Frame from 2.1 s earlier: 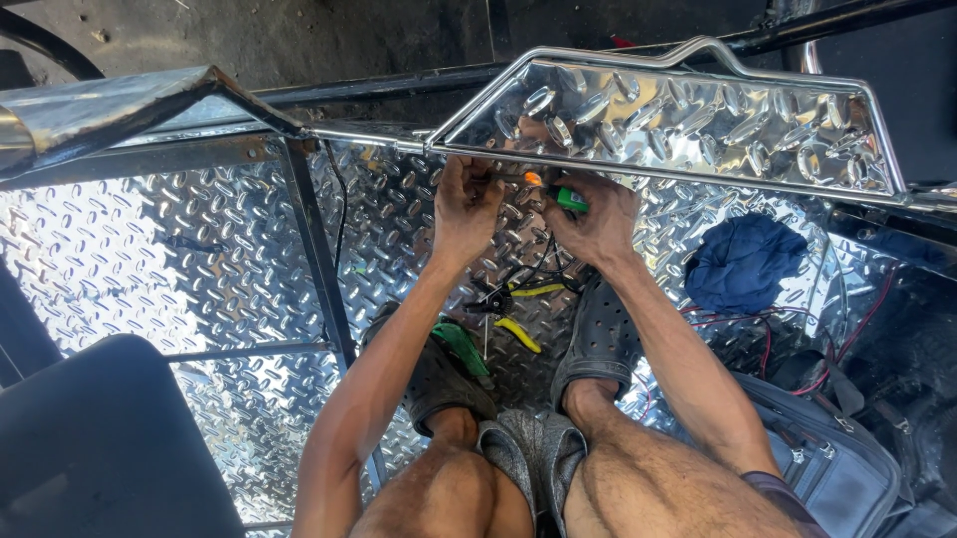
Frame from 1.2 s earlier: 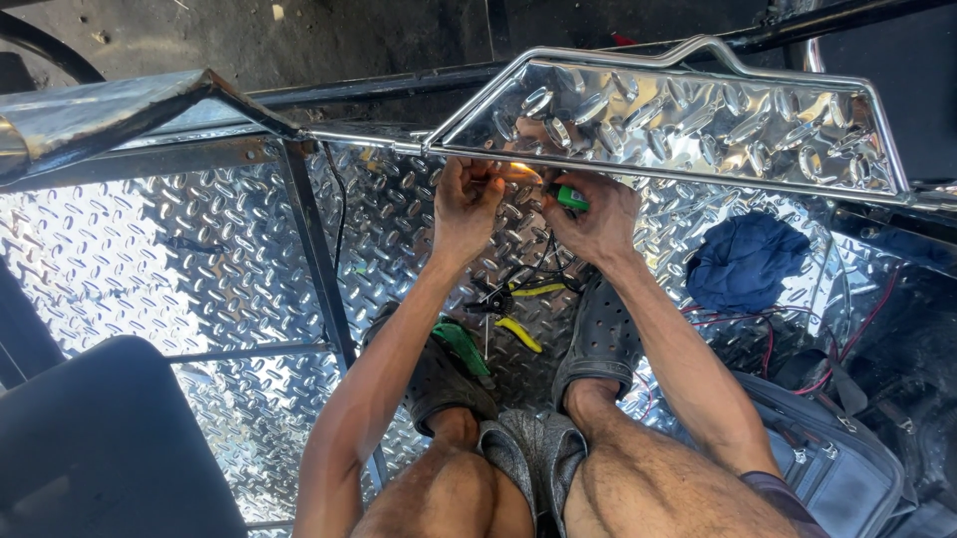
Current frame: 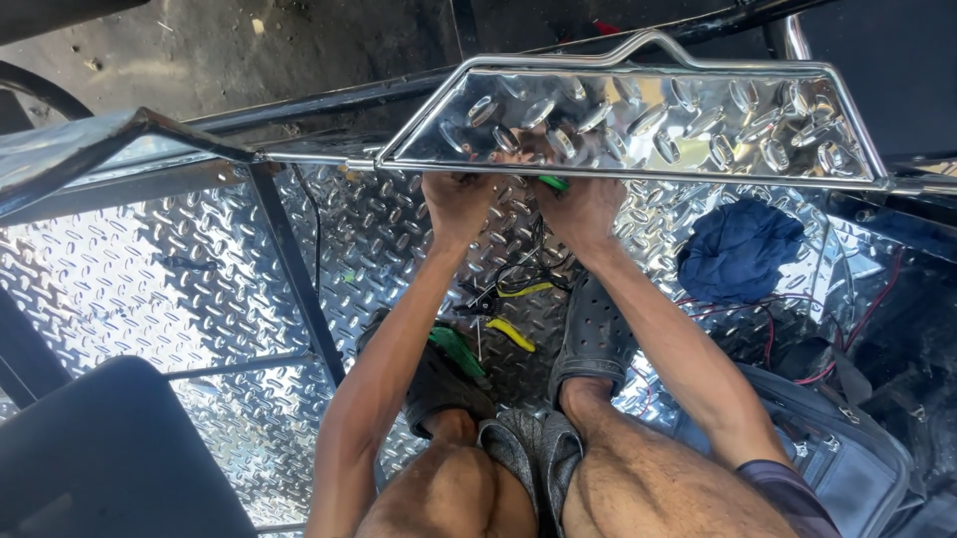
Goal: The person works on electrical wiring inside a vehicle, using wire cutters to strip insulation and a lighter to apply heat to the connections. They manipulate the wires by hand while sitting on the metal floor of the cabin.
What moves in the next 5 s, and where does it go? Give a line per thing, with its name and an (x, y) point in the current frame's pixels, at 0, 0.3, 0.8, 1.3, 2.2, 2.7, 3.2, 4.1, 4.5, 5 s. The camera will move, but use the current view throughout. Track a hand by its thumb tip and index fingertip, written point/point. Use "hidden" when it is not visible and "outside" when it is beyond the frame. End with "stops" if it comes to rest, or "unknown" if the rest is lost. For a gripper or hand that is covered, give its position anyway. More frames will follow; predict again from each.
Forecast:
green lighter: (552, 182) (554, 184) (554, 185) (551, 184) (551, 184) (559, 183) (542, 204) (598, 259) (639, 259) (705, 309)
translucent glue stick: hidden hidden hidden hidden hidden (457, 232) (370, 239) (397, 238) (392, 234) (400, 234)
black cable with small module: (537, 247) (537, 246) (536, 247) (533, 244) (532, 243) (532, 244) (501, 240) (549, 236) stops
left hand: (502, 157)/(495, 187) (502, 152)/(495, 188) (503, 164)/(492, 189) (512, 163)/(506, 193) (500, 165)/(486, 180) (443, 236)/(448, 236) (360, 250)/(350, 241) (384, 246)/(377, 243) (381, 245)/(370, 246) (389, 242)/(380, 244)
right hand: (528, 168)/(555, 157) (529, 173)/(557, 154) (532, 176)/(559, 150) (527, 164)/(549, 162) (526, 173)/(556, 174) (531, 179)/(555, 181) (541, 212)/(541, 187) (577, 259)/(593, 256) (638, 263)/(636, 221) (694, 307)/(692, 286)

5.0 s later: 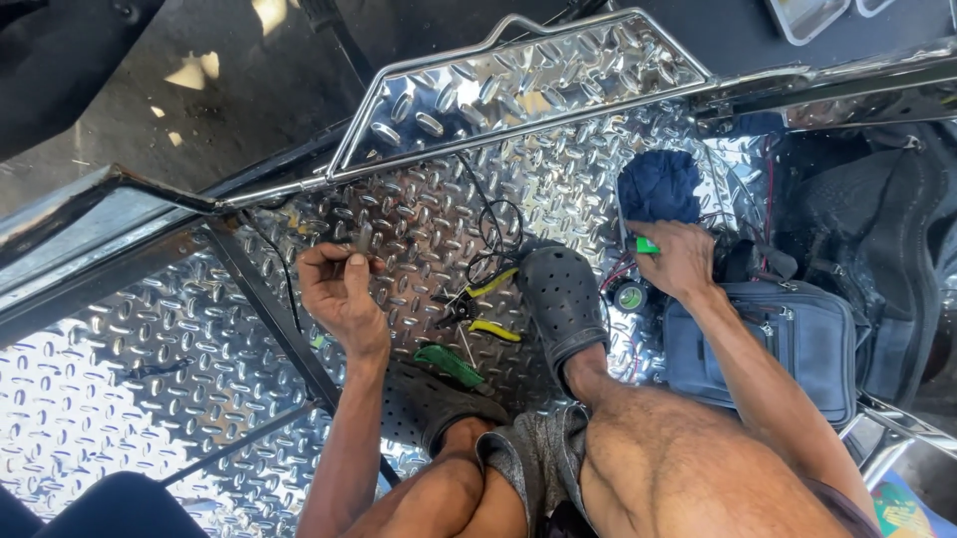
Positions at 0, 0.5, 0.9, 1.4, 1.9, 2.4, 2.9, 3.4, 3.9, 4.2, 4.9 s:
green lighter: (644, 245) (649, 209) (535, 232) (685, 190) (720, 180) (685, 171) (585, 164) (583, 195) (574, 194) (543, 189) (531, 185)
translucent glue stick: (362, 242) (394, 240) (396, 245) (406, 242) (427, 252) (464, 251) (446, 233) (454, 233) (489, 203) (487, 199) (481, 192)
black cable with small module: (496, 226) (496, 226) (529, 210) (604, 186) (655, 166) (622, 166) (545, 170) (550, 186) (528, 183) (517, 179) (508, 176)
left hand: (353, 252)/(346, 256) (385, 253)/(381, 249) (391, 249)/(388, 244) (396, 246)/(394, 242) (419, 259)/(427, 247) (462, 258)/(467, 244) (449, 243)/(448, 228) (453, 246)/(453, 229) (490, 209)/(486, 196) (485, 207)/(480, 196) (477, 201)/(477, 192)
right hand: (636, 247)/(626, 230) (632, 215)/(636, 197) (529, 257)/(524, 219) (668, 201)/(681, 197) (692, 170)/(724, 182) (653, 163)/(676, 157) (570, 160)/(563, 149) (568, 191)/(560, 169) (550, 200)/(542, 180) (514, 201)/(517, 171) (511, 197)/(526, 175)

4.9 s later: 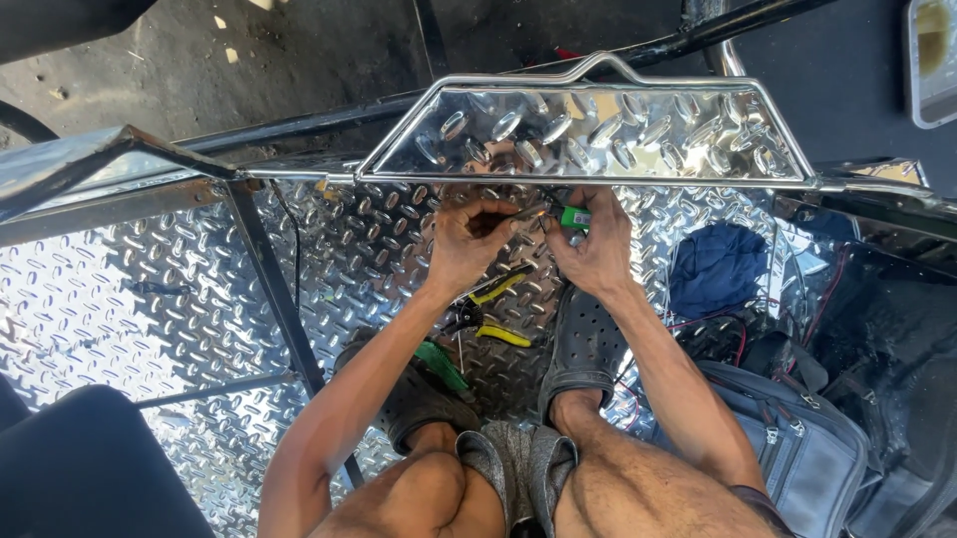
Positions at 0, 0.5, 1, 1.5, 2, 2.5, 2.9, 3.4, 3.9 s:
left hand: (513, 223)/(515, 214) (512, 218)/(515, 210) (507, 213)/(512, 207) (505, 210)/(516, 204) (502, 202)/(508, 200) (499, 201)/(505, 196) (500, 200)/(506, 197) (498, 200)/(505, 196) (506, 206)/(507, 197)

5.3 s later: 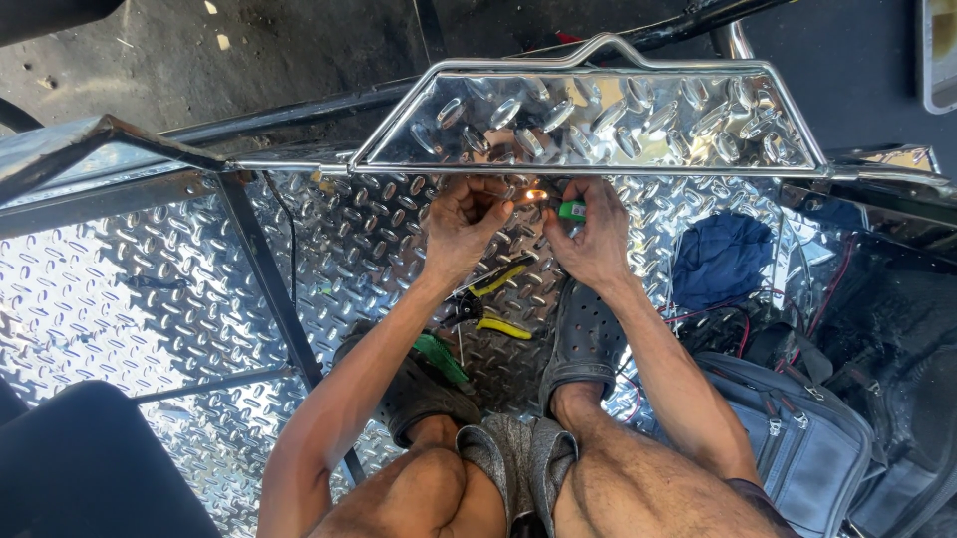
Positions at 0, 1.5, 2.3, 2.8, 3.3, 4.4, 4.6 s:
green lighter: (571, 212) (574, 211) (566, 238) (576, 241) (563, 241) (608, 183) (606, 183)
translucent glue stick: (513, 200) (516, 200) (518, 200) (520, 201) (517, 216) (526, 222) (524, 222)
black cable with small module: (552, 193) (554, 193) (556, 199) (561, 197) (563, 202) (564, 220) (563, 220)
left hand: (513, 200)/(506, 186) (509, 201)/(501, 185) (511, 203)/(507, 192) (510, 203)/(516, 194) (517, 216)/(514, 204) (520, 222)/(515, 210) (521, 223)/(516, 211)
right hand: (547, 214)/(568, 197) (541, 210)/(564, 199) (534, 233)/(557, 228) (551, 234)/(544, 230) (521, 227)/(529, 220) (576, 161)/(588, 177) (576, 160)/(587, 172)

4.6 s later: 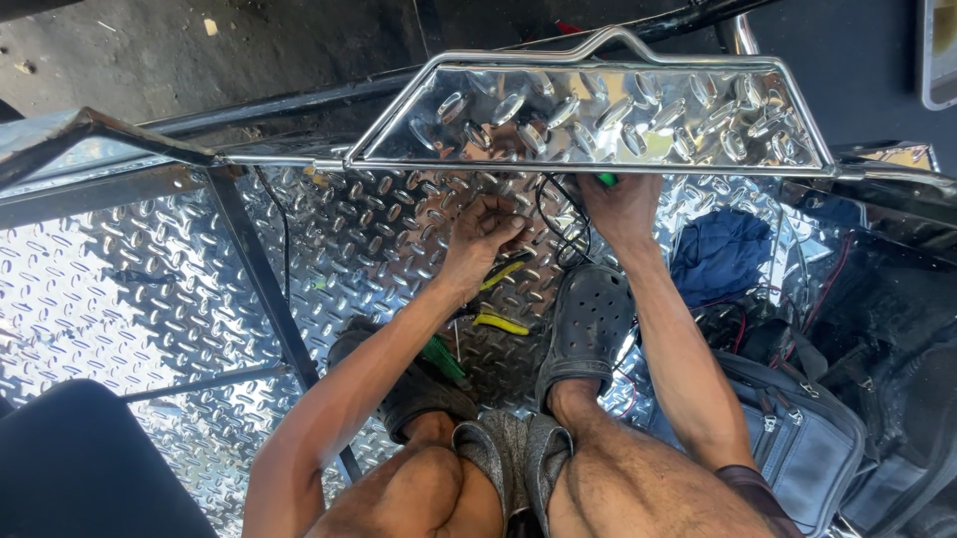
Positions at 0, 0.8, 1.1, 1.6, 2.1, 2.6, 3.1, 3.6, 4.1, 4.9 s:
green lighter: (607, 179) (586, 181) (574, 183) (605, 236) (587, 224) (571, 200) hidden hidden hidden (585, 200)
translucent glue stick: (523, 218) (523, 219) (523, 219) (534, 226) (493, 200) (483, 218) (476, 194) hidden hidden hidden
left hand: (520, 220)/(515, 207) (522, 221)/(516, 207) (521, 220)/(514, 206) (541, 234)/(539, 213) (504, 210)/(500, 205) (493, 219)/(485, 210) (480, 202)/(473, 204) (552, 225)/(550, 207) (566, 205)/(577, 182) (554, 215)/(567, 197)
right hand: (577, 155)/(588, 168) (557, 173)/(581, 196) (569, 177)/(573, 181) (609, 203)/(595, 216) (553, 200)/(553, 191) (553, 206)/(569, 188) (579, 152)/(613, 167) (592, 153)/(611, 167) (593, 146)/(613, 159) (590, 200)/(589, 204)

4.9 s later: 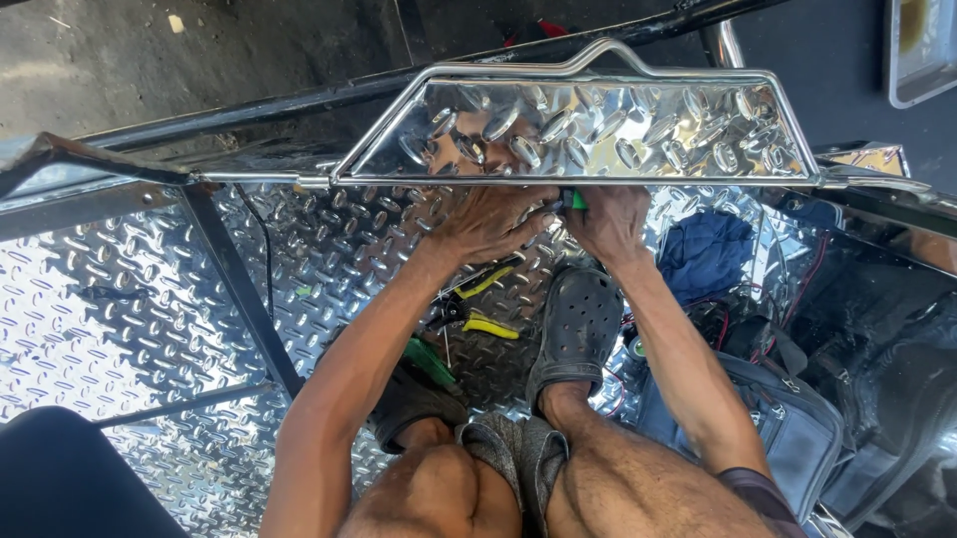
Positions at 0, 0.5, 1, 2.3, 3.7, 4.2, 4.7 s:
left hand: (548, 216)/(561, 197) (552, 211)/(567, 197) (554, 214)/(563, 195) (560, 220)/(565, 200) (486, 352)/(478, 340) unknown
right hand: (581, 199)/(581, 203) (586, 177)/(584, 186) (588, 178)/(578, 178) (585, 207)/(583, 194) (584, 196)/(581, 191) (584, 196)/(582, 183) (583, 199)/(575, 180)

